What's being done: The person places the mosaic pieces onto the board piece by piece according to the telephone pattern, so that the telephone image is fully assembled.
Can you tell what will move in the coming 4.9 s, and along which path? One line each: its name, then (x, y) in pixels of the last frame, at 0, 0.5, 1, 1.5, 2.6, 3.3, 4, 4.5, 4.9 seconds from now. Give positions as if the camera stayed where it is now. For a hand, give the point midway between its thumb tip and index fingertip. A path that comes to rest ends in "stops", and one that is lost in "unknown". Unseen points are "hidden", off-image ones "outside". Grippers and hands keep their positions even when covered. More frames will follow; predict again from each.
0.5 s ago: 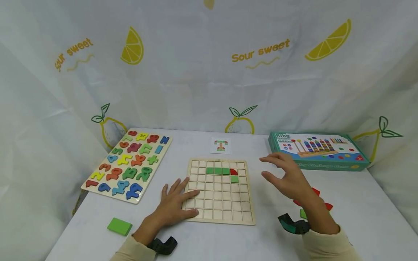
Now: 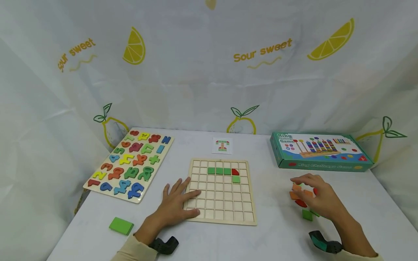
red quarter-circle mosaic piece: (300, 203) (300, 203) (298, 202) (297, 200) (283, 189) (241, 164) (208, 164) (204, 169) (203, 170)
right hand: (297, 186) (309, 199) (303, 201) (298, 202) (287, 191) (246, 166) (212, 165) (208, 169) (207, 171)

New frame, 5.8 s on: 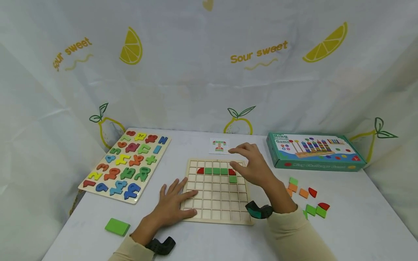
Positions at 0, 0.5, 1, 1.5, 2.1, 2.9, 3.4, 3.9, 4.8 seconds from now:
green square mosaic piece: (293, 181) (293, 181) (293, 181) (291, 180) (290, 178) (287, 178) (284, 168) (259, 161) (206, 169)
right hand: (234, 159) (272, 164) (297, 169) (297, 177) (291, 178) (292, 180) (289, 169) (264, 164) (209, 170)

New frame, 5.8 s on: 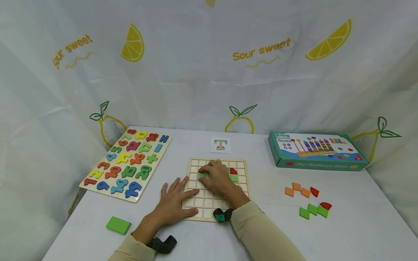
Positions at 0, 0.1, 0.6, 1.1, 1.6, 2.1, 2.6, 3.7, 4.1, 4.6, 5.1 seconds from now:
orange square mosaic piece: (289, 191) (289, 191) (289, 191) (289, 191) (289, 191) (289, 191) (289, 191) (288, 179) (271, 170) (241, 163) (222, 168)
right hand: (204, 176) (203, 175) (204, 171) (215, 167) (249, 164) (287, 175) (294, 187) (292, 182) (276, 172) (245, 165) (225, 170)

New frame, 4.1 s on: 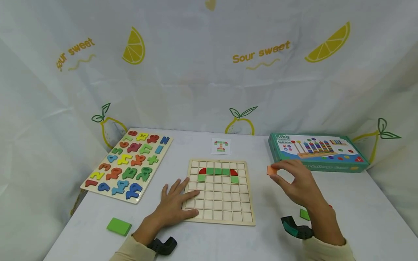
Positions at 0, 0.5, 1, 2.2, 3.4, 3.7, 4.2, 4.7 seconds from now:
orange square mosaic piece: (271, 170) (241, 164) (222, 169) (218, 178) stops
right hand: (276, 173) (245, 166) (225, 171) (223, 173) (294, 168) (302, 175) (300, 186) (301, 189)

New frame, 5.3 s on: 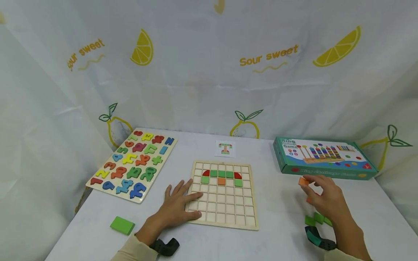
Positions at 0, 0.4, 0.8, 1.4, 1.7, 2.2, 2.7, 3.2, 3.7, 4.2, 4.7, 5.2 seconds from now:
orange square mosaic piece: (304, 182) (294, 177) (268, 172) (237, 170) (228, 174) (221, 186) stops
right hand: (308, 183) (296, 179) (272, 175) (240, 172) (230, 176) (225, 187) (224, 190) (239, 178) (270, 176) (300, 179) (316, 190) (315, 199)

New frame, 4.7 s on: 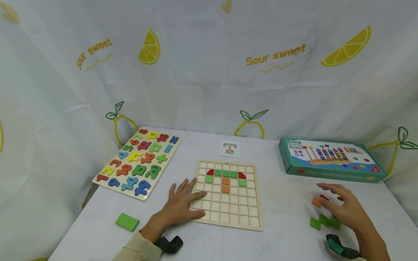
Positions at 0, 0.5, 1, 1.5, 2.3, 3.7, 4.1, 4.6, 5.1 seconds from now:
orange square mosaic piece: (317, 202) (317, 201) (317, 200) (322, 193) (297, 179) (227, 192) (225, 195) stops
right hand: (322, 192) (321, 201) (322, 202) (325, 194) (301, 182) (231, 195) (228, 198) (229, 197) (260, 178)

